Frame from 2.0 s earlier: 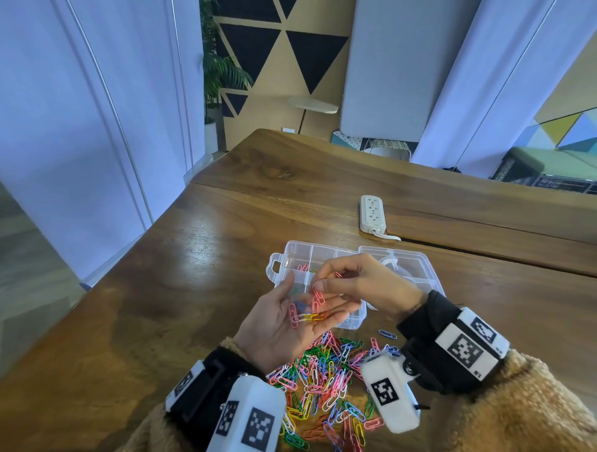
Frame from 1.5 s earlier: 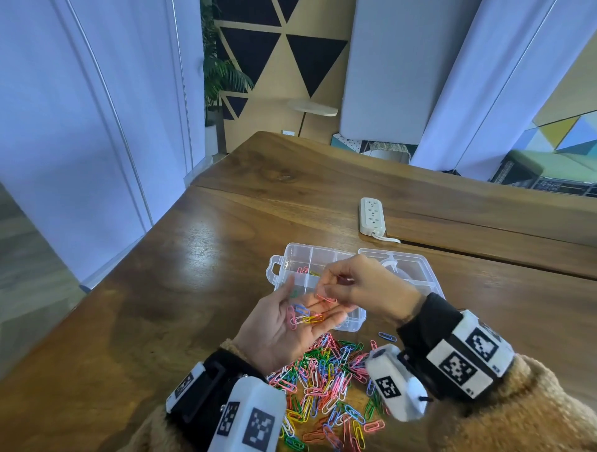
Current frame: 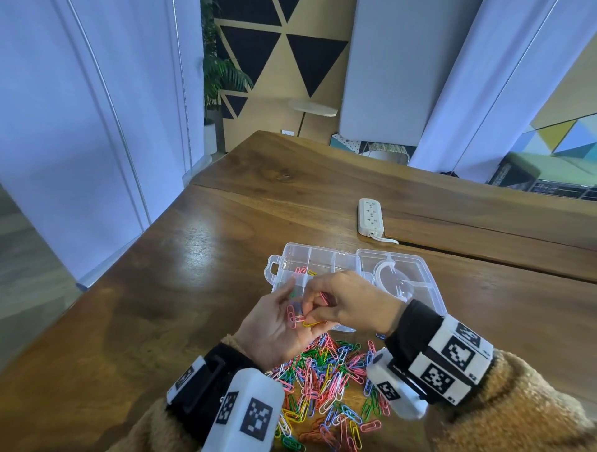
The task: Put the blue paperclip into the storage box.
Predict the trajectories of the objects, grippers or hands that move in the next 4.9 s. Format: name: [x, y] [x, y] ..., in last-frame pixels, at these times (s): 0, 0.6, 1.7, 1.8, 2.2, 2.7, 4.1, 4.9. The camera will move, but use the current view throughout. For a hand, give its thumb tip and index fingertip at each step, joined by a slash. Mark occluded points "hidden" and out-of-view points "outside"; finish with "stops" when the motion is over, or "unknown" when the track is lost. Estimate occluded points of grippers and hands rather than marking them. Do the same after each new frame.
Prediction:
small bunch of mixed paperclips: [297, 318] [297, 315] [260, 317] [259, 315] [271, 312] [292, 317] [257, 301] [280, 316]
pink paperclips: [324, 299] [305, 305] [295, 266] stops
yellow paperclip: [311, 323] [301, 319] [269, 318] [267, 316] [280, 313] [302, 318] [265, 296] [304, 268]
blue paperclip: hidden hidden [254, 310] [253, 310] [265, 306] [285, 310] [254, 301] [288, 310]
left hand: [301, 278]/[341, 295] [291, 281]/[323, 287] [268, 290]/[297, 291] [268, 293]/[295, 291] [275, 281]/[306, 290] [290, 277]/[331, 293] [248, 330]/[282, 282] [286, 304]/[300, 284]
right hand: [303, 314]/[300, 309] [305, 305]/[292, 304] [296, 251]/[298, 254] [291, 254]/[294, 257] [310, 245]/[299, 250] [312, 303]/[302, 293] [356, 260]/[349, 259] [300, 301]/[294, 299]

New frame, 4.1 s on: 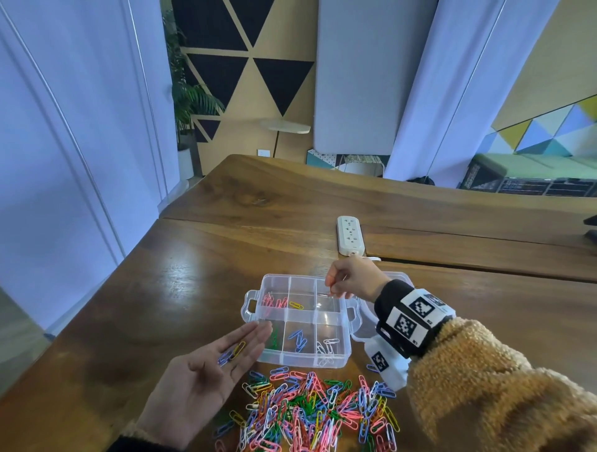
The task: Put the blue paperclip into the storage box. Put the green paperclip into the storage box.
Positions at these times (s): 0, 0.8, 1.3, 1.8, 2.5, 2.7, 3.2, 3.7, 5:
small bunch of mixed paperclips: [230, 353] [259, 364] [253, 346] [240, 366] hidden hidden hidden hidden hidden
yellow paperclip: [238, 349] [282, 306] [301, 288] hidden hidden hidden [296, 307] stops
blue paperclip: [227, 354] [268, 355] [253, 344] [270, 333] [294, 316] hidden hidden hidden hidden
left hand: [220, 391]/[258, 326] [265, 349]/[279, 323] [238, 345]/[252, 324] [273, 350]/[284, 326] [264, 375]/[279, 308] [249, 342]/[261, 304] [219, 333]/[194, 314] [236, 324]/[254, 306] [267, 381]/[281, 362]
right hand: [337, 287]/[330, 287] [279, 344]/[273, 343] [311, 281]/[302, 285] [292, 298]/[278, 301] [296, 308]/[293, 311] [296, 316]/[288, 319] [253, 358]/[254, 358] [341, 307]/[329, 314] [313, 399]/[299, 388]

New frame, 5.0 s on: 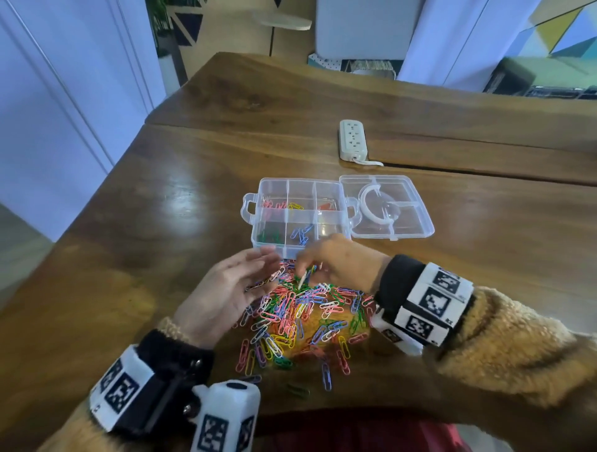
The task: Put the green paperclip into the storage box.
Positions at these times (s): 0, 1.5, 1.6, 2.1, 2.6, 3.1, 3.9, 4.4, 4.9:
handful of mixed paperclips: hidden [300, 273] [299, 276] [298, 285] [294, 285] [287, 288] [254, 273] [263, 270] [256, 269]
green paperclip: hidden [313, 262] [319, 256] [322, 256] [319, 258] [337, 236] [257, 229] stops
yellow paperclip: hidden hidden [315, 253] [317, 250] [319, 248] [308, 256] [278, 240] [280, 237] [281, 233]
left hand: [266, 262]/[279, 249] [311, 250]/[337, 247] [310, 249]/[335, 244] [317, 251]/[333, 241] [310, 254]/[324, 245] [305, 259]/[319, 255] [241, 234]/[290, 242] [249, 225]/[279, 237] [248, 229]/[293, 233]
right hand: [310, 281]/[297, 273] [321, 258]/[310, 248] [324, 251]/[313, 243] [322, 246]/[318, 233] [323, 251]/[314, 235] [343, 228]/[338, 225] [267, 211]/[259, 218] [275, 258]/[274, 256] [290, 223]/[280, 218]

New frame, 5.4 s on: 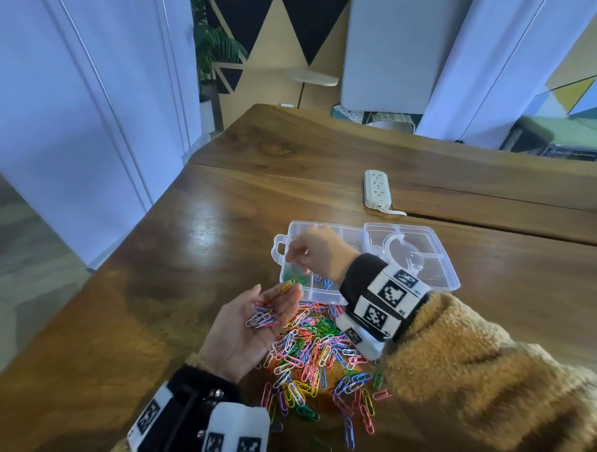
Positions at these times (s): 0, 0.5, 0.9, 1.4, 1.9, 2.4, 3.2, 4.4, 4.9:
handful of mixed paperclips: [262, 317] [278, 315] [299, 314] [306, 320] [313, 320] [313, 324] [297, 323] [321, 317] [322, 324]
yellow paperclip: [287, 285] [307, 286] [325, 287] [322, 305] [333, 297] [330, 314] [344, 232] [327, 248] [327, 248]
left hand: [264, 284]/[295, 288] [276, 269]/[315, 285] [284, 259]/[329, 283] [290, 272]/[339, 285] [313, 282]/[343, 295] [335, 310]/[351, 302] [326, 307]/[336, 294] [319, 263]/[359, 285] [317, 337]/[355, 298]
right hand: [297, 257]/[290, 263] [315, 266]/[309, 265] [319, 292]/[320, 284] [320, 308]/[317, 302] [338, 296]/[333, 297] [335, 314]/[330, 311] [351, 239]/[350, 232] [337, 295]/[319, 280] [334, 322]/[323, 312]

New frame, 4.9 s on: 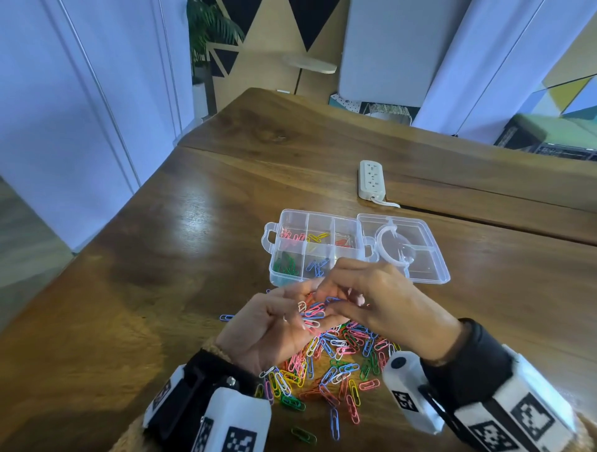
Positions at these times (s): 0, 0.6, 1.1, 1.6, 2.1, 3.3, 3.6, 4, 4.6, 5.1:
handful of mixed paperclips: [311, 314] [301, 318] [309, 324] [307, 318] [299, 320] [303, 309] [302, 312] [271, 318] [268, 303] [265, 292]
blue paperclips: [331, 300] [316, 305] [302, 309] [311, 304] [323, 273] hidden hidden [315, 268] stops
orange paperclip: hidden hidden hidden hidden [302, 300] [309, 294] [326, 269] [344, 242] [301, 219] [348, 225]
left hand: [305, 328]/[345, 289] [307, 312]/[343, 284] [317, 284]/[332, 288] [300, 273]/[347, 286] [306, 278]/[344, 289] [281, 251]/[333, 262] [285, 257]/[340, 269] [295, 294]/[311, 281] [282, 292]/[292, 266] [244, 249]/[299, 267]
right hand: [323, 313]/[312, 303] [317, 305]/[318, 299] [305, 309]/[295, 296] [318, 304]/[310, 296] [324, 284]/[321, 279] [308, 285]/[304, 276] [313, 283]/[313, 278] [360, 250]/[349, 246] [304, 216]/[299, 219] [358, 221]/[352, 223]

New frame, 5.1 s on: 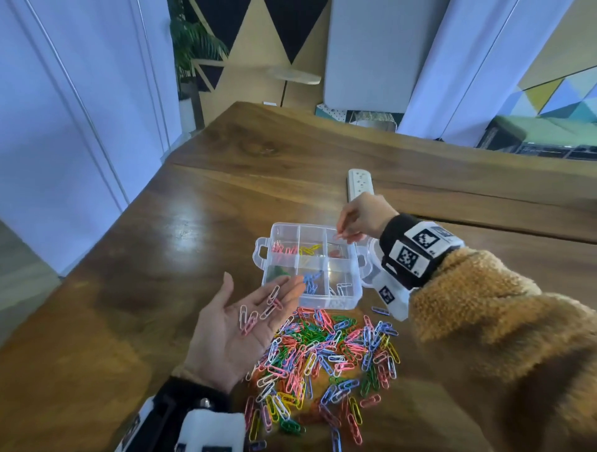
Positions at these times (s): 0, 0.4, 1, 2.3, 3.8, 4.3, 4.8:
handful of mixed paperclips: [258, 311] [273, 302] [288, 313] [306, 317] [293, 325] [242, 336] [255, 315]
white paperclips: [271, 300] [288, 289] [309, 303] [322, 279] [313, 304] [340, 271] [343, 286]
left hand: [235, 267]/[292, 283] [236, 261]/[304, 273] [257, 263]/[327, 269] [292, 274]/[337, 290] [304, 331]/[325, 311] [270, 284]/[280, 293] [245, 279]/[288, 277]
right hand: [349, 231]/[343, 234] [340, 237]/[325, 240] [301, 309]/[297, 299] [319, 281]/[319, 276] [317, 305]/[309, 297] [352, 264]/[345, 266] [351, 269]/[341, 277]

